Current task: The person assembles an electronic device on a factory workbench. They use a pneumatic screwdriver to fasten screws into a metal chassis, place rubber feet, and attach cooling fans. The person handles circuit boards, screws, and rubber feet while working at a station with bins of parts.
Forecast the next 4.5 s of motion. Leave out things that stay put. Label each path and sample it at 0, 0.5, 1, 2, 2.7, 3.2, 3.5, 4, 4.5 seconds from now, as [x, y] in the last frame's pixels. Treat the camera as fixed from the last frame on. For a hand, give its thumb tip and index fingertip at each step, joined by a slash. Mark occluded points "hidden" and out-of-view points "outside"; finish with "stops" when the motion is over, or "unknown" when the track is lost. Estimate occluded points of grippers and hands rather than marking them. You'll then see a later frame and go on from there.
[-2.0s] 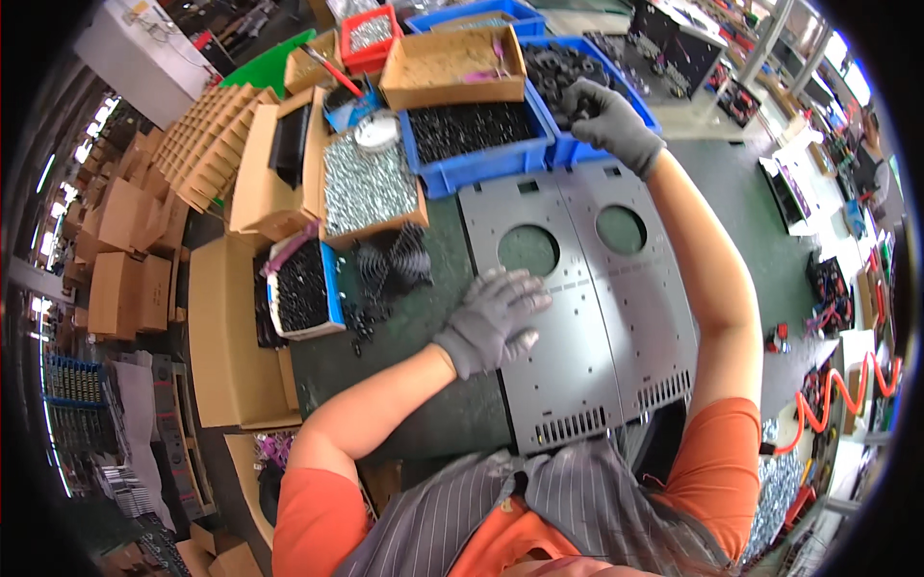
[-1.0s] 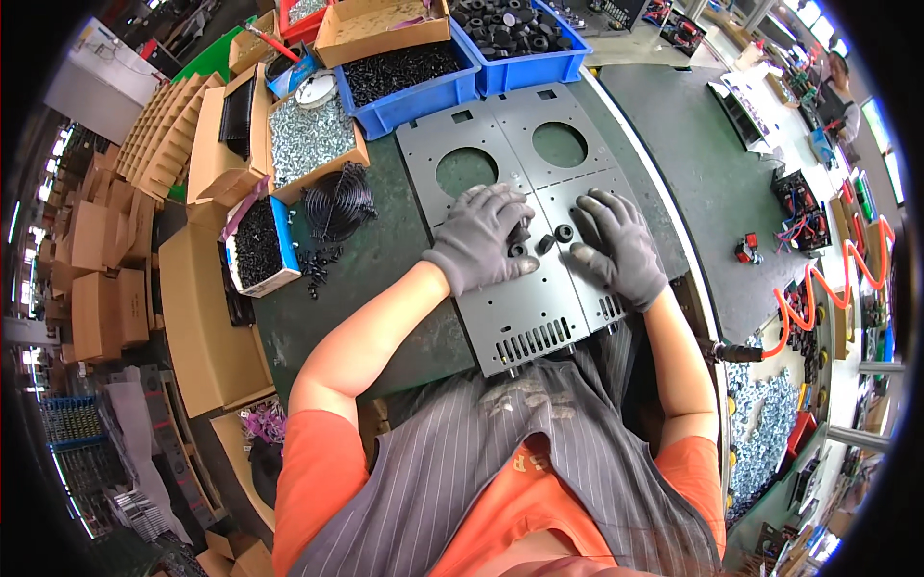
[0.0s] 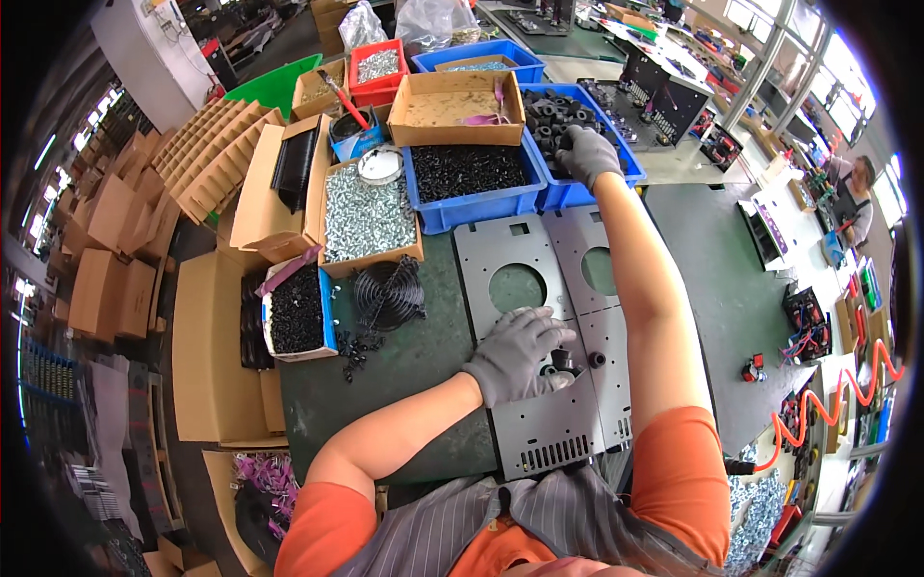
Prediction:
pneumatic screwdriver: [738, 466] [738, 466] [738, 466] [738, 466] [697, 483] [745, 509] [692, 517] [694, 435] [684, 463]
handful of silver screws: hidden hidden hidden hidden [361, 202] [375, 227] [465, 340] [514, 430] [521, 449]
left hand: [568, 378]/[570, 333] [565, 370]/[567, 327] [470, 279]/[477, 259] [357, 187]/[357, 190] [349, 171]/[359, 177] [365, 206]/[374, 195] [458, 304]/[477, 304] [517, 399]/[537, 400] [531, 413]/[556, 423]
right hand: [560, 153]/[570, 137] [613, 331]/[617, 321] [627, 377]/[635, 357] [689, 461]/[696, 443] [680, 459]/[696, 434] [754, 458]/[775, 432] [743, 480]/[750, 429] [682, 457]/[720, 400] [674, 481]/[702, 446]

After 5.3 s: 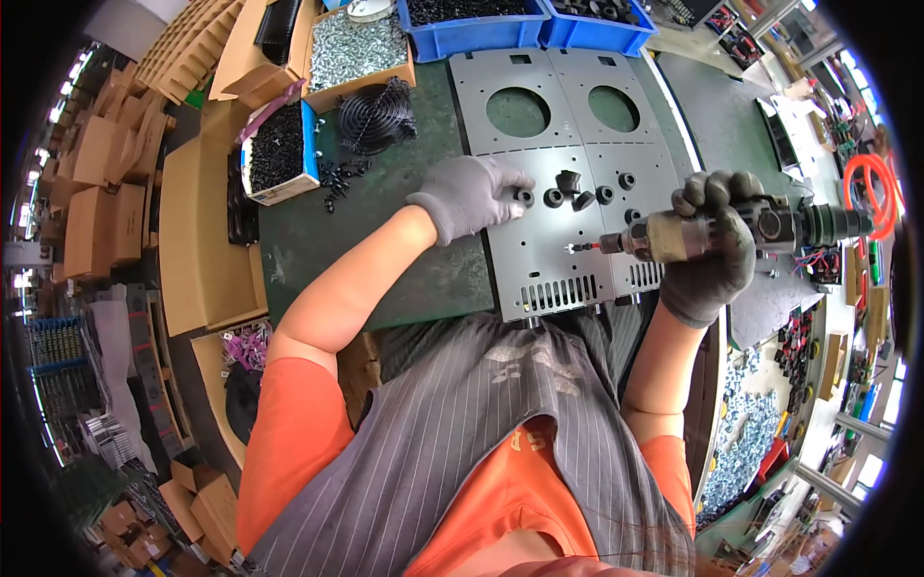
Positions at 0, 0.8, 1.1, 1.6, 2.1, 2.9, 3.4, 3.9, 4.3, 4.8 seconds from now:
pneumatic screwdriver: [729, 231] [562, 45] [538, 46] [555, 33] [719, 183] [756, 208] [741, 165] [662, 78] [643, 77] [707, 117]
handful of silver screws: hidden hidden hidden hidden [509, 243] [527, 212] hidden hidden hidden [539, 137]
black rubber foot: [524, 198] [486, 169] stops
black rubber foot: [564, 180] [564, 180] [564, 180] [564, 180] [564, 180] [562, 166] [560, 157] [569, 158] stops
left hand: [514, 209]/[520, 184] [501, 180]/[495, 162] [503, 178]/[498, 161] [474, 144]/[477, 137] [516, 184]/[524, 228] [552, 173]/[566, 197] [556, 155]/[551, 148] [579, 172]/[572, 155] [585, 168]/[572, 154] [554, 111]/[566, 112]
right hand: [727, 224]/[739, 173] [505, 70]/[510, 44] [489, 75]/[489, 52] [499, 90]/[498, 57] [693, 195]/[686, 119] [760, 210]/[740, 157] [716, 166]/[704, 124] [613, 93]/[622, 72] [599, 97]/[599, 73] [663, 109]/[662, 69]

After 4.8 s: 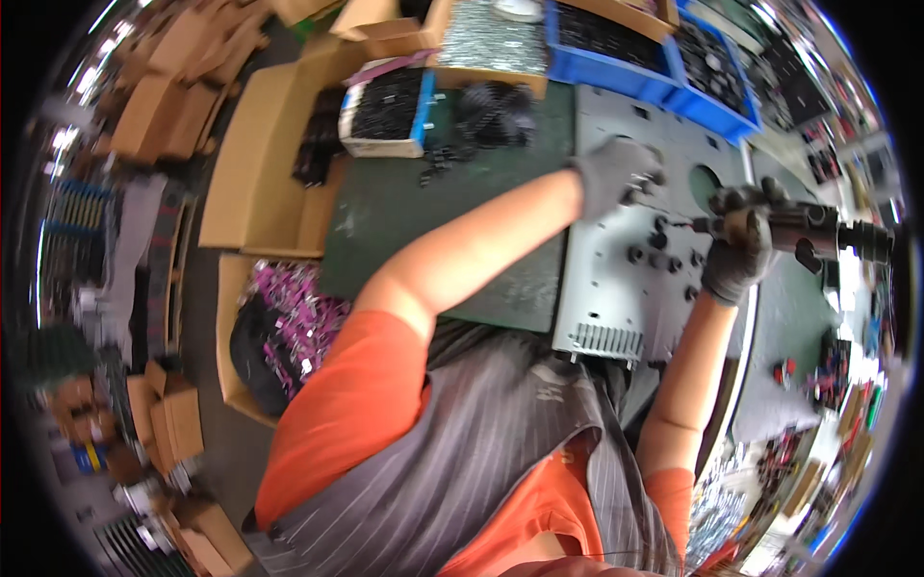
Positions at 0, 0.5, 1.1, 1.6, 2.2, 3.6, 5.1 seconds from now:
pneumatic screwdriver: [787, 231] [798, 344] [789, 373] [800, 366] [810, 267] [816, 301] [824, 256]
handful of silver screws: [635, 190] [605, 295] [629, 313] hidden hidden [611, 263] hidden
black rubber foot: [674, 264] [674, 264] [674, 264] [674, 264] [674, 264] [674, 264] [735, 251]
black rubber foot: [696, 258] [696, 258] [696, 258] [696, 258] [679, 215] [683, 227] [683, 227]
left hand: [658, 173]/[666, 177] [626, 262]/[644, 273] [648, 274]/[653, 309] [695, 280]/[699, 267] [688, 222]/[684, 212] [627, 230]/[647, 241] [725, 251]/[723, 239]
right hand: [756, 212]/[764, 175] [779, 348]/[799, 280] [770, 379]/[799, 328] [796, 369]/[811, 321] [787, 250]/[791, 224] [788, 299]/[803, 238] [796, 236]/[806, 227]

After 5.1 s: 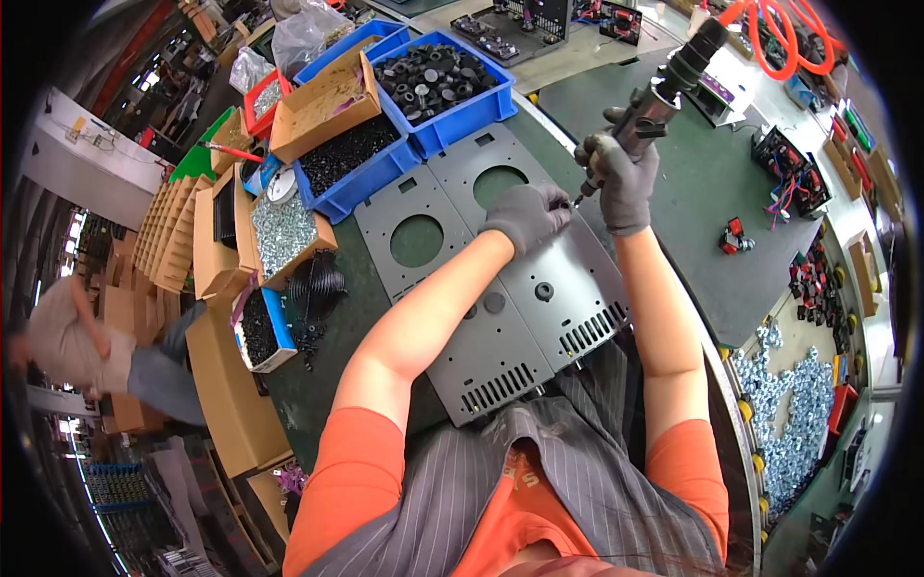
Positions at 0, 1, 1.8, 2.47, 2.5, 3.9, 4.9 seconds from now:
pneumatic screwdriver: [647, 115] [600, 112] [620, 359] [752, 290] [755, 287] [724, 311] [667, 324]
handful of silver screws: hidden [462, 218] [489, 371] hidden hidden [513, 348] hidden
black rubber foot: [544, 291] [544, 291] [544, 291] [597, 296] [606, 299] hidden hidden
left hand: [569, 213]/[564, 201] [464, 190]/[482, 184] [495, 339]/[523, 334] [599, 305]/[596, 286] [606, 308]/[603, 290] [516, 319]/[543, 316] [527, 349]/[547, 340]
right hand: [599, 137]/[608, 113] [565, 134]/[570, 108] [613, 384]/[593, 275] [720, 294]/[722, 243] [718, 290]/[724, 242] [693, 326]/[691, 241] [669, 343]/[643, 259]

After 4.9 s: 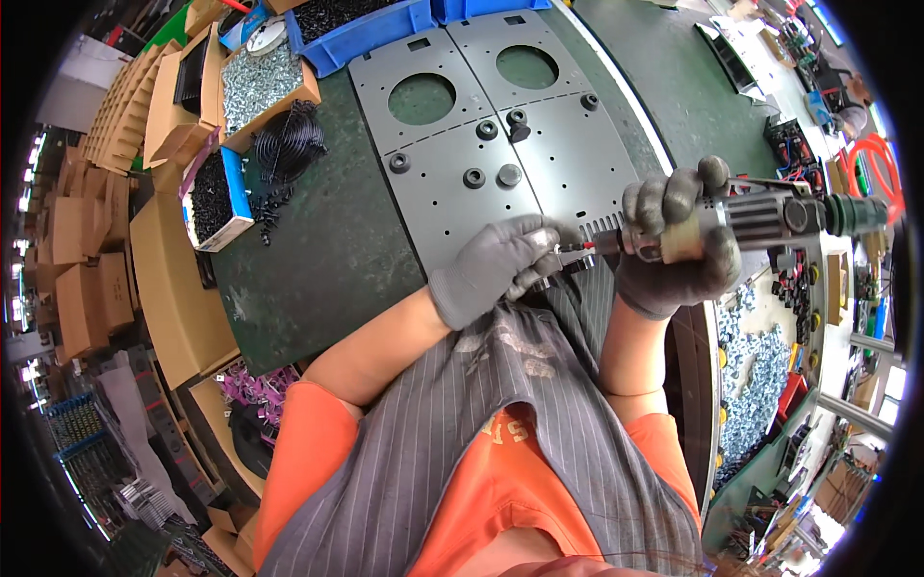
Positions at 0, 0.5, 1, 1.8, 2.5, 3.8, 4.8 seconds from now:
pneumatic screwdriver: [729, 225] [739, 240] [704, 217] [724, 195] [713, 232] [735, 239] [667, 218]
handful of silver screws: hidden hidden hidden [468, 213] [498, 263] hidden hidden
black rubber foot: [518, 133] [518, 133] [518, 133] [518, 133] [518, 133] [517, 205] [536, 258]
black rubber foot: [508, 176] [566, 223] [575, 244] stops
left hand: [545, 231]/[563, 228] [569, 236]/[570, 216] [575, 256]/[571, 230] [478, 181]/[503, 170] [507, 213]/[539, 244] [520, 216]/[522, 191] [530, 259]/[522, 238]
right hand: [729, 244]/[714, 155] [734, 247]/[720, 184] [637, 223]/[657, 167] [652, 218]/[650, 134] [658, 250]/[672, 138] [730, 244]/[715, 180] [568, 255]/[583, 199]

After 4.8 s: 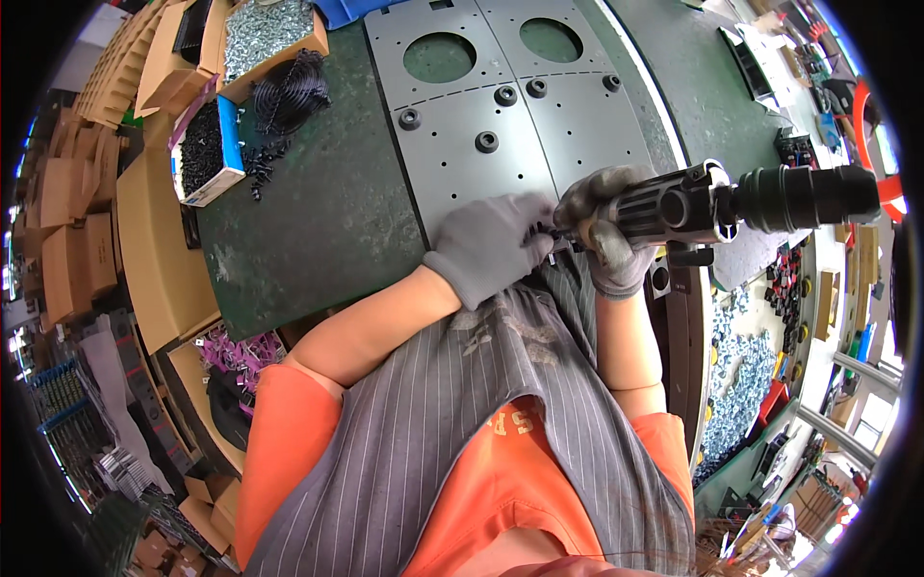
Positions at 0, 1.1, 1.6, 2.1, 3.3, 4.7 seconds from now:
pneumatic screwdriver: [690, 205] [725, 226] [719, 236] [689, 219] [528, 165] [634, 181]
black rubber foot: [487, 141] [487, 141] [487, 141] [480, 141] [445, 266] [444, 268]
left hand: [536, 233]/[529, 211] [493, 196]/[523, 235] [502, 199]/[537, 228] [483, 162]/[471, 133] [466, 273]/[441, 243] [224, 159]/[211, 135]
right hand: [587, 230]/[605, 175] [692, 262]/[694, 128] [695, 252]/[697, 152] [665, 236]/[646, 152] [443, 256]/[438, 190] [586, 225]/[569, 150]

